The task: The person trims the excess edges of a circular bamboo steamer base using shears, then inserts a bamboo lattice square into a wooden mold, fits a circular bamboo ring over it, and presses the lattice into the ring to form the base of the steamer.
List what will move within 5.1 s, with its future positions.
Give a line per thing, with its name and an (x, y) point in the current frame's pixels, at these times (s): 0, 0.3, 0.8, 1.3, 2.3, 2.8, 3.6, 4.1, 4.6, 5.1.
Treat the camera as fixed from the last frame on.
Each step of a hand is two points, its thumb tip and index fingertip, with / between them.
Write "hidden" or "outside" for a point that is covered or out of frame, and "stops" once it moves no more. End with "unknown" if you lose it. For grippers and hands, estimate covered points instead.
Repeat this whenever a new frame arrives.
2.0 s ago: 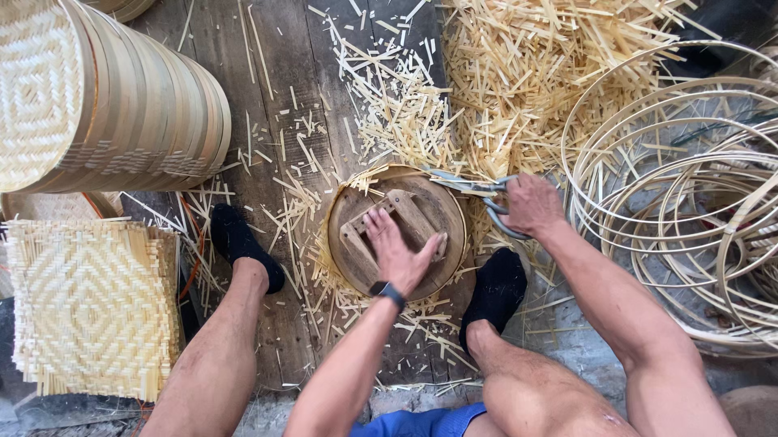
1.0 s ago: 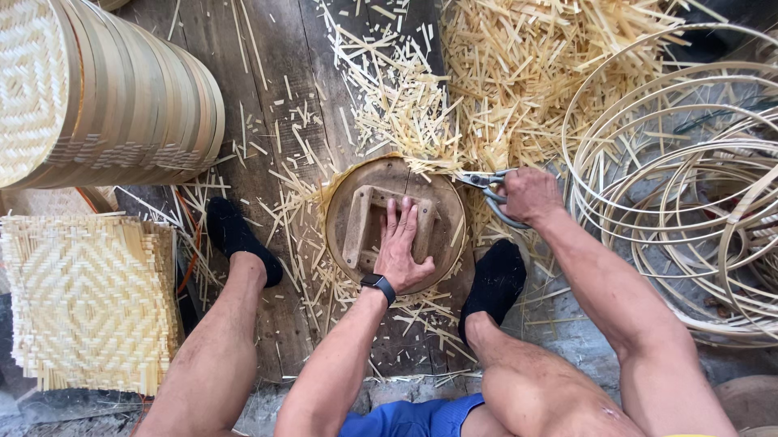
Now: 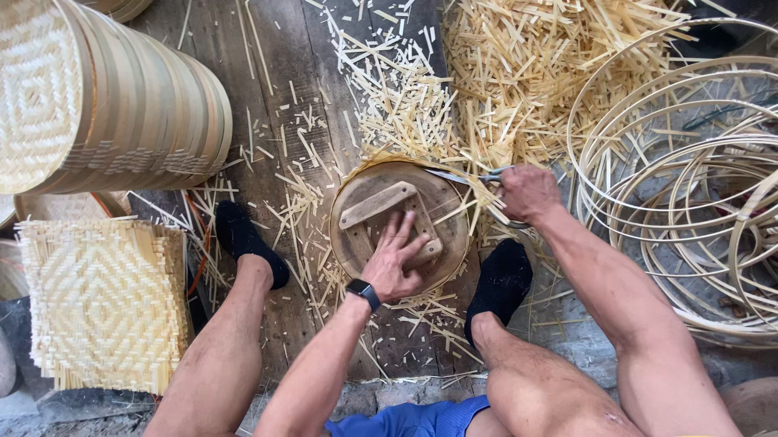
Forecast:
metal shears: (479, 182) (459, 177) (456, 171) (453, 171) (547, 144) (527, 152) stops
round wooden mold: (400, 227) (400, 228) (403, 229) (405, 228) (407, 227) (413, 227) (404, 228) (405, 230) (407, 207) (388, 205)
round woven bamboo steamer base: (400, 228) (400, 228) (403, 230) (404, 230) (407, 230) (411, 230) (404, 229) (406, 231) (407, 208) (389, 206)
left hand: (410, 275)/(424, 235) (441, 239)/(404, 207) (438, 255)/(414, 209) (432, 270)/(427, 219) (420, 248)/(423, 236) (424, 157)/(418, 160) (342, 209)/(341, 211) (355, 264)/(358, 266) (395, 269)/(389, 272) (360, 241)/(343, 242)
right hand: (508, 179)/(516, 187) (497, 169)/(502, 171) (490, 172)/(498, 171) (480, 183)/(500, 171) (527, 181)/(572, 169) (469, 216)/(476, 216) (468, 237)/(474, 232) (468, 236)/(472, 229) (470, 228)/(476, 228) (383, 242)/(401, 199)

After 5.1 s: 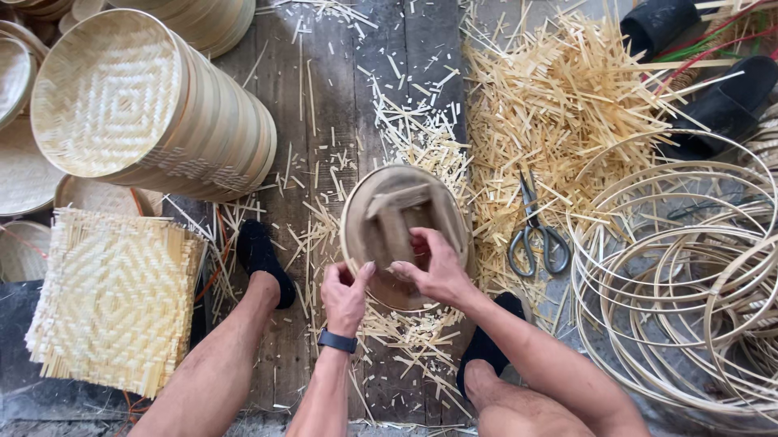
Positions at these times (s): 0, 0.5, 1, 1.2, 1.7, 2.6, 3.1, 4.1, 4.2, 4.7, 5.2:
round wooden mold: (405, 234) (460, 268) (481, 289) (487, 291) (426, 246) (360, 236) stops
round woven bamboo steamer base: (401, 239) (408, 221) (378, 244) (364, 140) (329, 23) stops
woven bamboo lattice square: (114, 300) (114, 300) (114, 300) (114, 300) (114, 300) (68, 307) outside (391, 245) (394, 241) (388, 236) (412, 232)
left hand: (370, 267)/(352, 267) (309, 260)/(321, 232) (365, 290)/(373, 291) (355, 183)/(369, 187) (247, 297)/(241, 268) (111, 337)/(111, 329) outside (374, 329)/(376, 312) (367, 293)/(358, 276) (330, 253)/(322, 254) (384, 287)/(381, 289)
right hand: (396, 267)/(416, 232) (490, 273)/(479, 253) (527, 298)/(508, 284) (538, 300)/(517, 287) (487, 245)/(456, 242) (462, 281)/(454, 281) (461, 277)/(453, 279) (455, 260)/(459, 256) (455, 255)/(459, 252) (393, 275)/(393, 240) (394, 277)/(389, 246)

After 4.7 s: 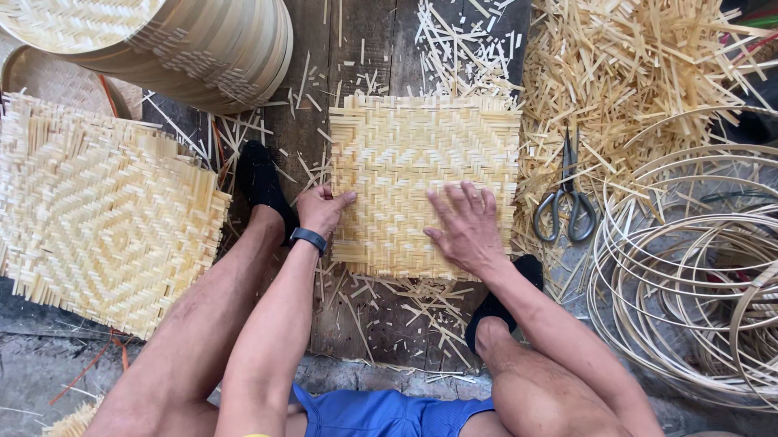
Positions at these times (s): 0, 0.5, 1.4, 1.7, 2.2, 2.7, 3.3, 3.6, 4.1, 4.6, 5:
woven bamboo lattice square: (424, 186) (457, 186) (425, 195) (428, 186) (435, 189) (434, 176) (427, 174) (424, 175) (441, 192) stops
thin bamboo ring: hidden hidden hidden hidden hidden hidden hidden (736, 194) outside (549, 299) (585, 352)
tall stack of woven bamboo trays: (164, 42) (164, 42) outside outside outside outside stops
left hand: (354, 194)/(345, 195) (431, 243)/(428, 245) (317, 91)/(322, 66) (292, 71)/(295, 40) (258, 43)/(265, 14) (365, 169)/(339, 164) (374, 187)/(328, 162) (372, 189)/(323, 162) (384, 186)/(329, 151) (462, 158)/(476, 158) (482, 246)/(496, 251)
right hand: (429, 230)/(437, 192) (427, 231)/(428, 197) (424, 238)/(424, 198) (425, 230)/(426, 190) (432, 229)/(431, 190) (434, 219)/(432, 180) (637, 242)/(657, 228) (660, 247)/(663, 241) (745, 254)/(730, 239) (621, 362)/(652, 301) (526, 248)/(587, 239)

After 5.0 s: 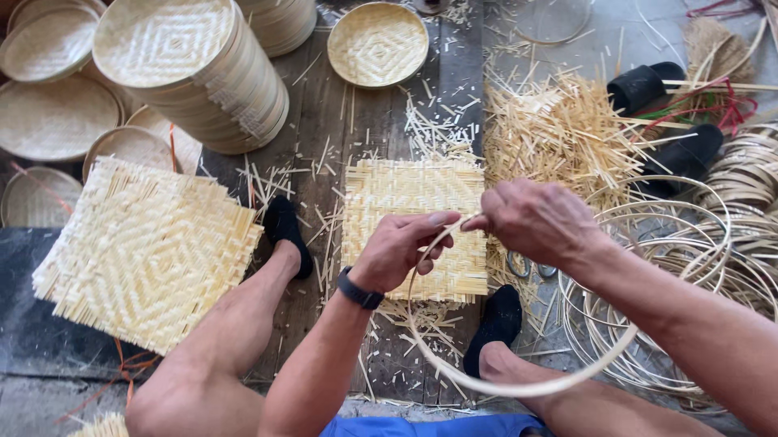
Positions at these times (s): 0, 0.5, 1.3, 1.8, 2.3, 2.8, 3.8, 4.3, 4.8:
thin bamboo ring: (525, 301) (503, 308) (471, 255) (450, 218) (448, 195) (429, 194) (414, 225) stops
left hand: (441, 218)/(452, 228) (442, 185)/(439, 244) (394, 183)/(414, 195) (355, 174)/(372, 186) (350, 177)/(363, 187) (340, 194)/(346, 185) (352, 235)/(348, 226) (356, 234)/(351, 226) (356, 238)/(352, 234)
right hand: (470, 219)/(508, 210) (452, 232)/(477, 219) (479, 166)/(494, 160) (552, 176)/(528, 189) (555, 178)/(533, 198) (508, 197)/(510, 190) (474, 227)/(481, 218) stops

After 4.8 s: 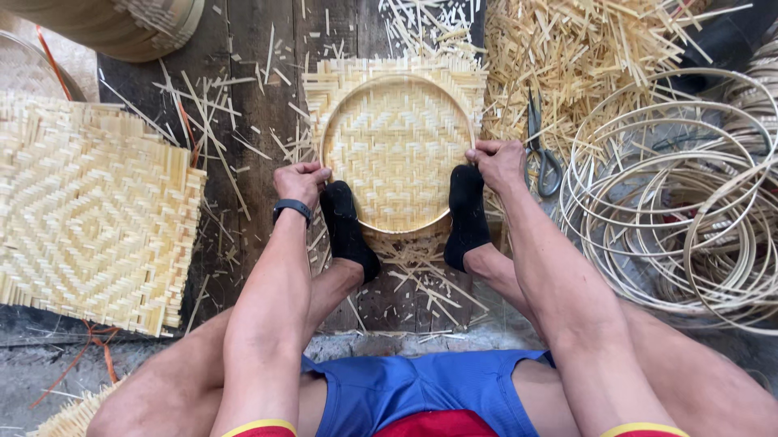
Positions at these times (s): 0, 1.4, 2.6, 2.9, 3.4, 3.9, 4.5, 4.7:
woven bamboo lattice square: (396, 146) (396, 173) (400, 179) (398, 182) (379, 172) (379, 173) (411, 176) (412, 188)
thin bamboo ring: (397, 153) (396, 170) (400, 179) (398, 183) (379, 175) (379, 176) (411, 174) (412, 187)
left hand: (328, 172)/(322, 166) (396, 81)/(388, 98) (325, 123)/(331, 161) (323, 130)/(325, 169) (276, 166)/(274, 181) (291, 166)/(312, 167) (328, 143)/(342, 136) (351, 153)/(317, 142)
right hand: (471, 153)/(479, 144) (431, 74)/(439, 82) (340, 100)/(370, 119) (344, 96)/(359, 94) (542, 177)/(560, 173) (458, 149)/(449, 170) (495, 153)/(473, 154) (497, 181)/(506, 176)

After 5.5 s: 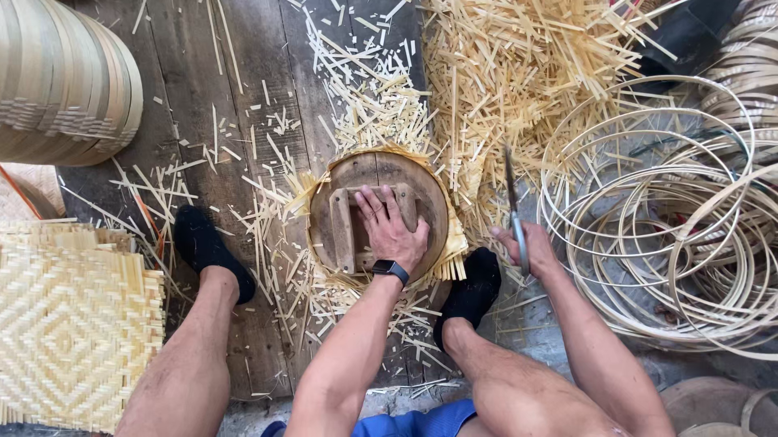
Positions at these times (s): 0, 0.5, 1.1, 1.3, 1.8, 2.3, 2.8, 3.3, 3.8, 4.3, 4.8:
metal shears: (514, 216) (464, 199) (463, 195) (454, 194) (442, 180) (437, 181) stops
round wooden mold: (379, 216) (381, 220) (381, 221) (381, 223) (379, 225) (377, 229) stops
woven bamboo lattice square: (382, 220) (384, 223) (384, 225) (383, 226) (380, 228) (376, 233) stops
thin bamboo ring: (379, 217) (381, 221) (381, 222) (381, 224) (379, 226) (376, 231) stops
left hand: (424, 219)/(381, 184) (423, 225)/(385, 184) (421, 240)/(395, 190) (421, 242)/(394, 191) (414, 250)/(399, 195) (400, 265)/(405, 209) (427, 231)/(377, 202) (418, 255)/(383, 208) (409, 273)/(392, 214) (390, 284)/(395, 224) (419, 226)/(367, 192)
right hand: (492, 235)/(509, 239) (479, 216)/(496, 211) (472, 215)/(493, 204) (466, 215)/(486, 204) (459, 189)/(479, 188) (464, 190)/(480, 189) (455, 188)/(471, 178) (454, 189)/(468, 183) (455, 186)/(473, 179) (455, 190)/(470, 180) (459, 193)/(467, 183)

